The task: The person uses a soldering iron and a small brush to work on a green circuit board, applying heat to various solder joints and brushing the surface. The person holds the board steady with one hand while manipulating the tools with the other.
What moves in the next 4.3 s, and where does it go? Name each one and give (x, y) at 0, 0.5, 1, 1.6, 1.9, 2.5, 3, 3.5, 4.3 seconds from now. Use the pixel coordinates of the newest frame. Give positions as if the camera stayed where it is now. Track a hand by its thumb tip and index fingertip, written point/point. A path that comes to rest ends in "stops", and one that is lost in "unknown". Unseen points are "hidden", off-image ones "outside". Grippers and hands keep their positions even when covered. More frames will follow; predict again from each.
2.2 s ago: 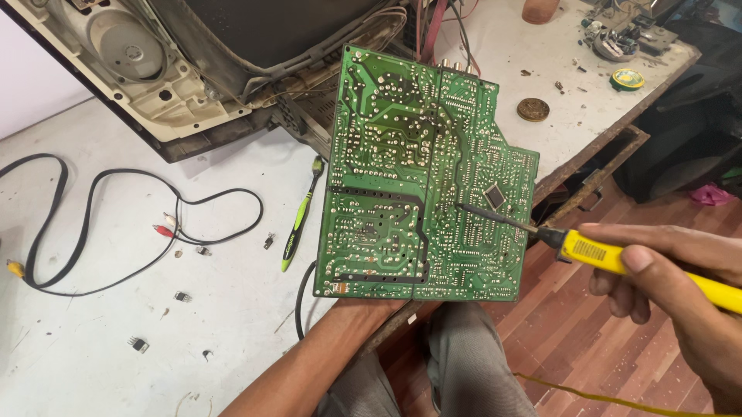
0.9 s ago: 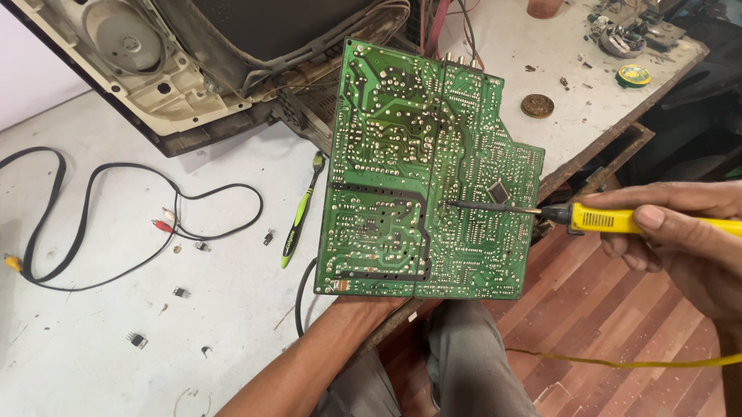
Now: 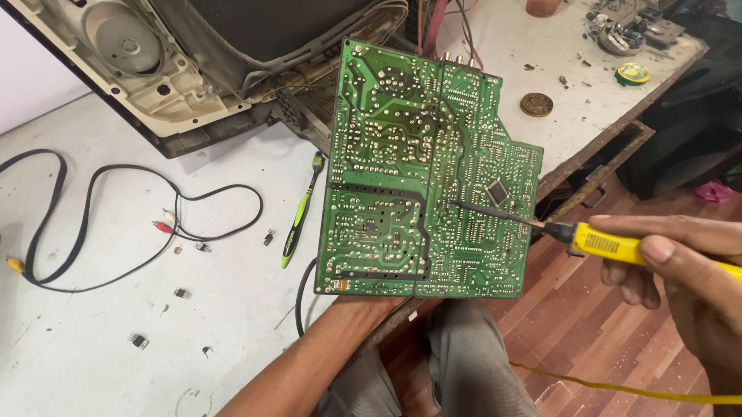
yellow soldering iron: (607, 244) (598, 242) (597, 247) (603, 245) (602, 249) (600, 250) (596, 255) (574, 288) (549, 314)
right hand: (646, 238)/(602, 216) (637, 235)/(592, 214) (632, 242)/(592, 221) (644, 244)/(603, 220) (646, 245)/(600, 222) (646, 247)/(596, 223) (639, 255)/(593, 229) (611, 301)/(576, 259) (566, 364)/(552, 318)

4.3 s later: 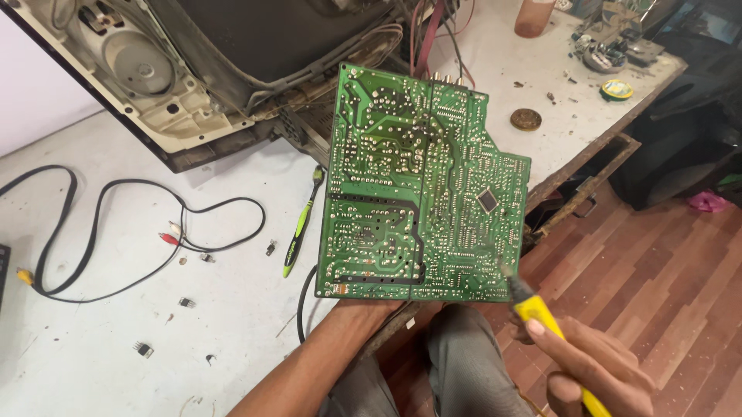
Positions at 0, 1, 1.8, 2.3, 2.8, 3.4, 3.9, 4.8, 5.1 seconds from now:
green circuit board: hidden (425, 198) (440, 190) stops
yellow soldering iron: (538, 317) (514, 263) (505, 249) (577, 251) (605, 112) (588, 112) (670, 141) (565, 272) (563, 272)
green and black toothbrush: (301, 222) (301, 222) (301, 222) (305, 214) (291, 217) (296, 209) (279, 197) (382, 235) (384, 236)
right hand: (555, 365)/(542, 321) (453, 297)/(502, 276) (462, 284)/(492, 260) (555, 270)/(569, 256) (622, 97)/(602, 105) (599, 98)/(584, 109) (707, 146)/(682, 138) (593, 269)/(571, 253) (591, 273)/(571, 252)

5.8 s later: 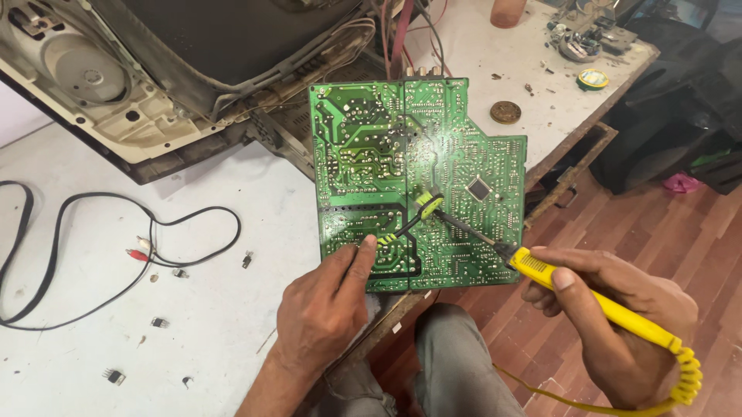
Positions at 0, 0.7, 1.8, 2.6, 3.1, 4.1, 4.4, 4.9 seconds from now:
yellow soldering iron: (539, 270) (539, 270) (611, 278) (571, 283) (545, 279) (535, 275) stops
green and black toothbrush: (381, 243) (390, 245) (387, 228) (371, 242) stops
left hand: (355, 273)/(370, 235) (376, 286)/(385, 241) (377, 265)/(382, 228) (359, 265)/(368, 233) (353, 272)/(365, 236) (357, 269)/(364, 238) (359, 268)/(366, 237) (361, 266)/(367, 231)
right hand: (565, 270)/(543, 252) (566, 268)/(546, 249) (665, 288)/(629, 269) (602, 279)/(572, 265) (577, 276)/(553, 262) (561, 266)/(542, 251) (561, 268)/(541, 251) (554, 271)/(539, 253)

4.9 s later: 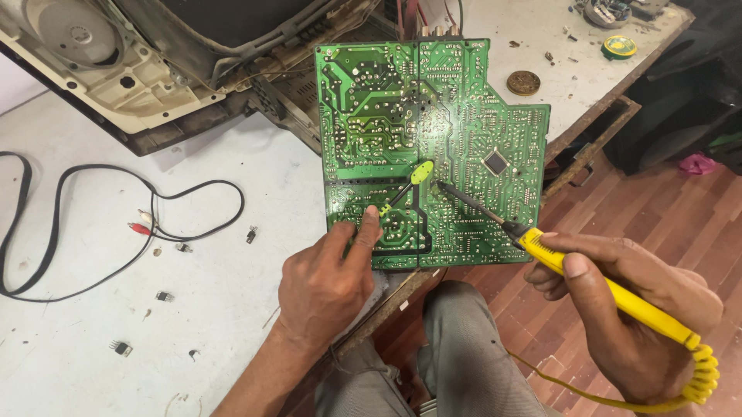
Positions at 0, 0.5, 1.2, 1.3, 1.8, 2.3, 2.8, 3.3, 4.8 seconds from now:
yellow soldering iron: (551, 255) (624, 246) (565, 252) (566, 252) (567, 251) (581, 239) (573, 244) (583, 242) (560, 252)
green and black toothbrush: (380, 214) (407, 240) (384, 223) (384, 222) (384, 223) (386, 223) (387, 222) (417, 247) (379, 218)
left hand: (368, 243)/(376, 207) (380, 270)/(397, 225) (367, 267)/(378, 218) (366, 265)/(378, 217) (366, 266)/(377, 218) (368, 268)/(378, 218) (371, 259)/(380, 219) (387, 273)/(398, 227) (366, 252)/(374, 210)
right hand: (575, 250)/(559, 231) (680, 260)/(642, 233) (598, 248)/(571, 234) (597, 247)/(569, 234) (598, 246)/(572, 232) (607, 235)/(579, 223) (599, 242)/(575, 227) (617, 251)/(593, 229) (588, 249)/(563, 232)

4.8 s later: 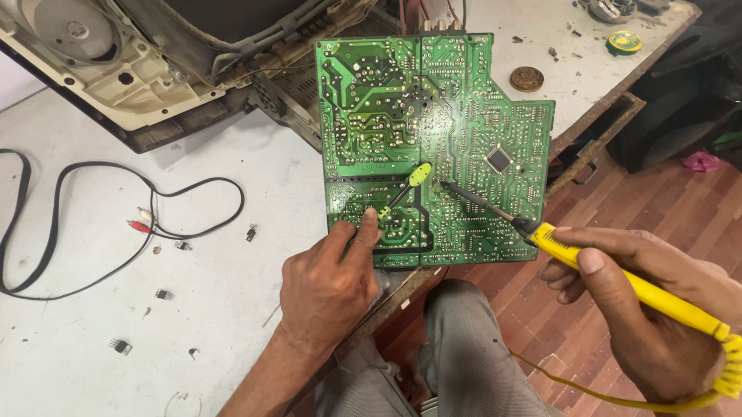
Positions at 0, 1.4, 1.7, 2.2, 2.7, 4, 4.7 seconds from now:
yellow soldering iron: (563, 250) (560, 242) (594, 238) (621, 231) (580, 246) (563, 238) (606, 232)
green and black toothbrush: (379, 217) (383, 215) (383, 217) (403, 232) (384, 221) stops
left hand: (366, 250)/(375, 208) (367, 254)/(376, 212) (368, 264)/(379, 216) (377, 271)/(394, 224) (365, 262)/(378, 216) (372, 252)/(379, 213) (369, 257)/(379, 214)
right hand: (592, 247)/(567, 230) (582, 253)/(578, 230) (620, 246)/(613, 219) (657, 240)/(645, 209) (610, 258)/(600, 235) (585, 249)/(578, 223) (644, 240)/(633, 214)

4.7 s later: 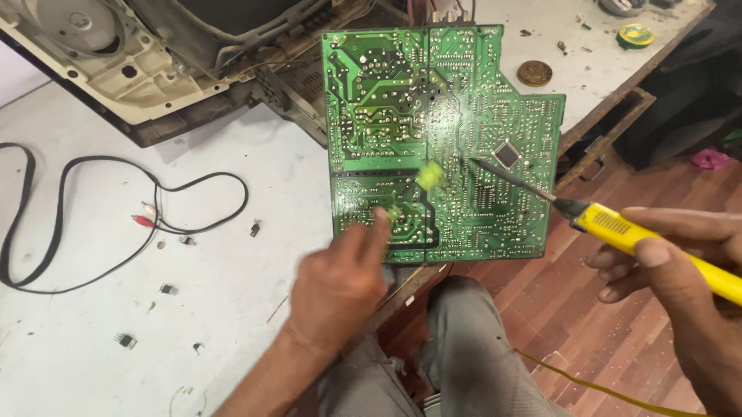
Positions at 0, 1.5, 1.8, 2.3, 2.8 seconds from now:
yellow soldering iron: (614, 228) (585, 236) (587, 233) (587, 242) (583, 249)
right hand: (654, 237)/(642, 210) (610, 246)/(596, 224) (618, 242)/(601, 217) (611, 249)/(599, 227) (611, 251)/(599, 239)

